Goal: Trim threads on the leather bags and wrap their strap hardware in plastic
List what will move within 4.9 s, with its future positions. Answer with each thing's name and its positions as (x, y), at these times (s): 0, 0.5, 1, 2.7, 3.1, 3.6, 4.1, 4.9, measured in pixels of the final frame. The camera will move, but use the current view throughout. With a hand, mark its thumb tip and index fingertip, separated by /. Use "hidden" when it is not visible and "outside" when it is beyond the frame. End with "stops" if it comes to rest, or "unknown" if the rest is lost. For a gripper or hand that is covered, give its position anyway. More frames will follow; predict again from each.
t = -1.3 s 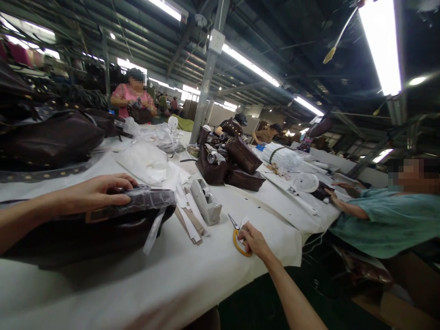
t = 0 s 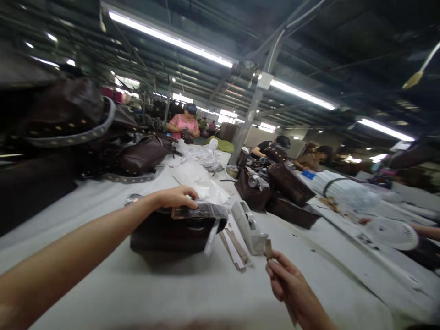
dark brown leather bag with folded wrapped strap: (175, 231) (162, 232) (166, 229) (161, 233) (164, 234) (163, 232) (161, 232) (165, 231)
paper strip: (274, 266) (196, 257) (200, 249) (197, 218) (195, 209) stops
right hand: (265, 258)/(261, 254) (190, 227)/(192, 237) (195, 227)/(194, 233) (197, 211)/(198, 205) (199, 201)/(197, 201) (199, 200)/(197, 201) (199, 204)/(201, 199) (200, 217)/(202, 185)

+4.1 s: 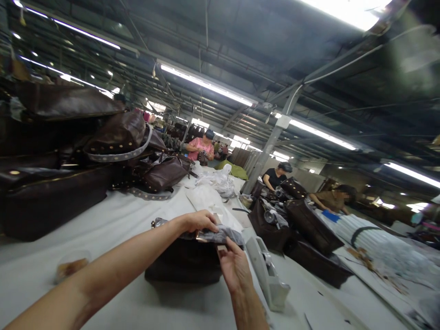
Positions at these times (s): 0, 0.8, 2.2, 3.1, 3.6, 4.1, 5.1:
paper strip: (221, 240) (219, 241) (216, 228) (219, 227) (220, 227) (218, 223) (217, 231)
left hand: (220, 234)/(218, 233) (221, 236)/(220, 233) (217, 228)/(216, 228) (217, 231)/(217, 228) (219, 231)/(218, 229) (218, 231)/(219, 231) (215, 222)/(213, 223)
right hand: (225, 236)/(226, 230) (222, 250)/(227, 214) (221, 230)/(216, 231) (224, 226)/(219, 222) (223, 219)/(220, 222) (223, 228)/(219, 231) (223, 236)/(215, 231)

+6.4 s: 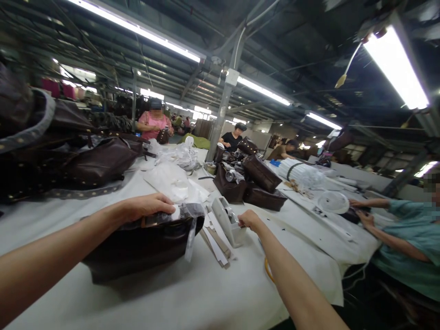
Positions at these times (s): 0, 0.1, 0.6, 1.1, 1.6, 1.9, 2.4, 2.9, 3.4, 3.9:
dark brown leather bag with folded wrapped strap: (144, 246) (145, 245) (141, 245) (137, 252) (136, 253) (134, 254) (135, 251) (136, 254) (135, 257) (134, 258)
piece of clear tape: hidden (237, 221) (243, 232) (179, 224) (177, 222) (177, 222) (176, 225) hidden hidden hidden
left hand: (179, 212)/(173, 217) (179, 211)/(173, 216) (178, 211)/(174, 214) (175, 217)/(173, 222) (175, 219)/(169, 225) (177, 217)/(170, 224) (180, 215)/(171, 221) (180, 215)/(173, 221) stops
right hand: (233, 214)/(236, 215) (233, 215)/(235, 216) (245, 235)/(249, 243) (179, 223)/(181, 230) (177, 218)/(178, 229) (176, 218)/(178, 229) (175, 226)/(180, 227) (170, 224)/(182, 225) (175, 225)/(178, 229) (181, 209)/(185, 223)

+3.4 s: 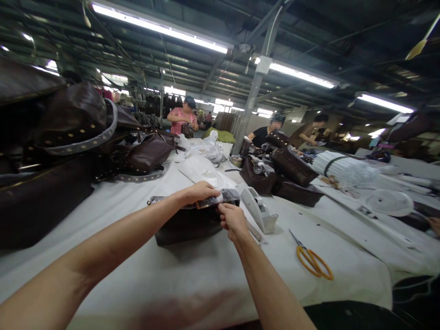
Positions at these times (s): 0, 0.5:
right hand: (216, 203)/(219, 207) (220, 192)/(224, 203)

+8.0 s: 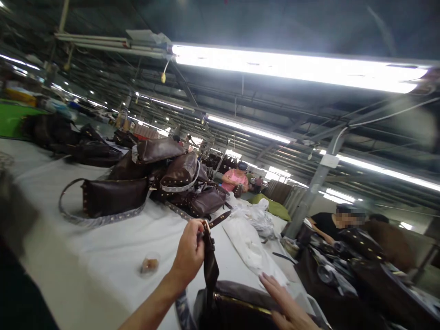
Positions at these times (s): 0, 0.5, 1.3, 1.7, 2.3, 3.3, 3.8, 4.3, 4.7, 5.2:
dark brown leather bag with studded strap: (244, 310) (248, 321) (251, 315) (263, 313) (244, 282) (261, 295) (273, 300) (277, 302) (270, 290) (265, 297)
left hand: (198, 241)/(203, 235) (223, 251)/(229, 232) (227, 238)/(228, 238) (219, 227)/(224, 223) (205, 239)/(202, 240) (205, 237)/(200, 237) (256, 275)/(251, 274) (244, 257)/(241, 252) (221, 218)/(217, 214) (217, 218)/(215, 215)
right hand: (258, 296)/(251, 274) (235, 222)/(231, 229) (258, 209)/(248, 211) (220, 233)/(216, 233) (254, 209)/(262, 212) (290, 290)/(283, 286) (291, 279)/(275, 260) (314, 279)/(301, 267) (301, 287)/(296, 291) (305, 316)/(301, 312)

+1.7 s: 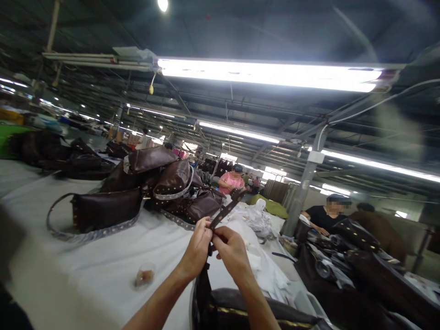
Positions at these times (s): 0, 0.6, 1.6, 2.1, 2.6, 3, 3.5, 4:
dark brown leather bag with studded strap: (254, 312) (238, 283) (259, 297) (268, 299) (271, 301) (265, 289) (262, 298) (270, 311)
left hand: (209, 230)/(215, 226) (197, 244)/(195, 245) (201, 242)/(195, 243) (251, 276)/(246, 276) (236, 259)/(234, 254) (213, 221)/(209, 218) (212, 222)/(209, 220) (261, 191)/(262, 192)
right hand: (211, 236)/(207, 237) (245, 210)/(254, 212) (287, 289)/(280, 286) (286, 277)/(270, 259) (309, 274)/(296, 264) (297, 284)/(293, 289) (301, 314)/(298, 310) (311, 326)/(303, 324)

